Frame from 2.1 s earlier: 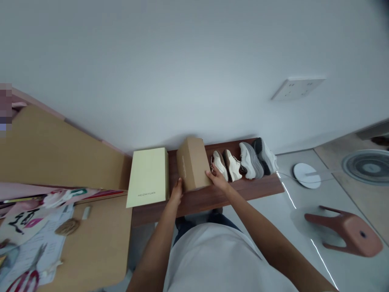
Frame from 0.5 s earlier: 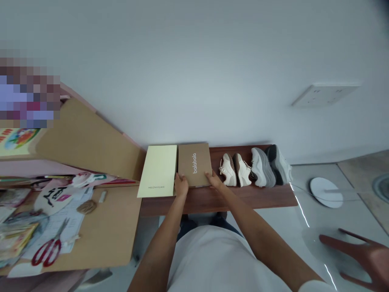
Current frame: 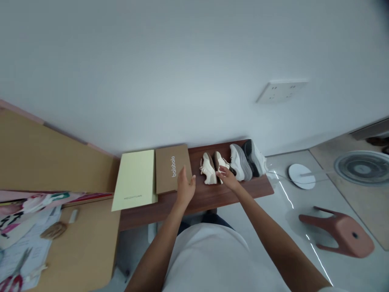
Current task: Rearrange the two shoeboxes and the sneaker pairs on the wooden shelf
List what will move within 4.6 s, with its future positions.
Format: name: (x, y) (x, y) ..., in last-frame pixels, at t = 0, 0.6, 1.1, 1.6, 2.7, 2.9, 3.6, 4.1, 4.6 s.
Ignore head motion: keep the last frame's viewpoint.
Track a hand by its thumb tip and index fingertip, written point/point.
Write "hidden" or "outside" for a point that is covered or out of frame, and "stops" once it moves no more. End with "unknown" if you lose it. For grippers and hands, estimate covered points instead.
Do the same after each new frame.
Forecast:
small cream sneaker: (208, 168) (208, 168) (203, 158) (201, 161) (202, 165) stops
small cream sneaker: (222, 164) (222, 167) (219, 161) (214, 160) (215, 163) stops
large white-grey sneaker: (240, 162) (240, 162) (240, 162) (240, 162) (237, 162) (237, 159) (233, 154) (235, 154) (236, 160)
left hand: (194, 177)/(186, 166) (212, 183)/(209, 180) (209, 174)/(208, 169) (207, 174)/(207, 172) (239, 181)/(236, 177) (239, 178)/(237, 175) (243, 173)/(243, 171) (252, 165)/(249, 159) (224, 196)/(225, 201)
right hand: (216, 172)/(218, 166) (225, 184)/(225, 177) (222, 174)/(221, 170) (216, 176)/(214, 173) unknown

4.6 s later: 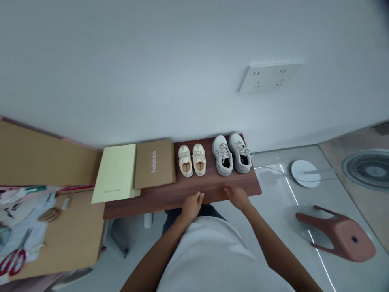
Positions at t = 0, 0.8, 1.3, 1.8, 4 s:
pale yellow shoebox: (116, 172) (116, 172) (119, 175) (101, 179) (117, 171)
brown balabala shoebox: (155, 163) (155, 163) (155, 163) (155, 163) (147, 169)
left hand: (202, 195)/(203, 200) (101, 204)/(99, 203) (99, 194)/(107, 191) (87, 214)/(82, 202) (161, 199)/(157, 185)
right hand: (227, 191)/(224, 187) (147, 212)/(148, 206) (128, 190)/(132, 190) (115, 195)/(109, 200) (173, 182)/(172, 180)

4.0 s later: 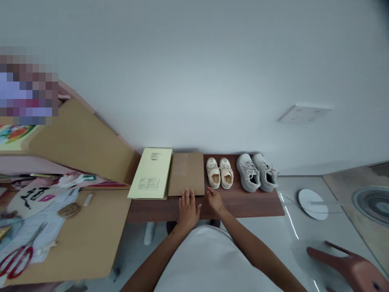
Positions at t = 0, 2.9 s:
left hand: (196, 205)/(193, 191) (225, 210)/(221, 205)

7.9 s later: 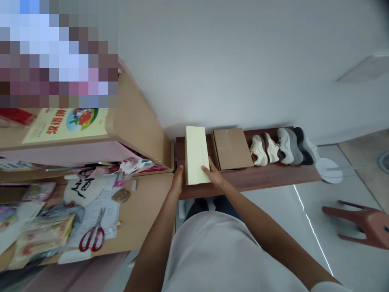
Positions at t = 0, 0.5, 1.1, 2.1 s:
right hand: (202, 166)/(207, 155) (211, 163)/(212, 155) (203, 166)/(204, 158) (205, 168)/(212, 158)

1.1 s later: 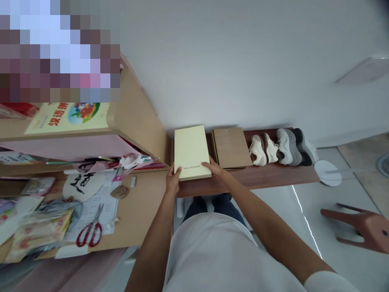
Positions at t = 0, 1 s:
right hand: (202, 164)/(203, 156) (204, 167)/(212, 157)

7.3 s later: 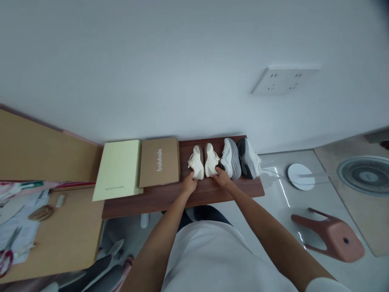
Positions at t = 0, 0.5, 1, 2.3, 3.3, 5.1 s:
small cream sneaker: (197, 162) (191, 153) (189, 154) (190, 158) stops
small cream sneaker: (211, 160) (207, 152) (205, 153) (204, 157) stops
large white-grey sneaker: (231, 158) (231, 158) (231, 158) (229, 158) (226, 149) (222, 157)
large white-grey sneaker: (249, 158) (249, 158) (249, 158) (248, 159) (245, 151) (240, 157)
left hand: (196, 179)/(197, 174) (194, 170)/(195, 161) (192, 169)/(194, 166) (227, 178)/(226, 174) (233, 169)/(231, 167) (93, 201)/(93, 197)
right hand: (213, 175)/(214, 171) (207, 170)/(208, 167) (204, 169)/(204, 168) (254, 178)/(254, 173) (248, 170)/(247, 169) (125, 210)/(129, 195)

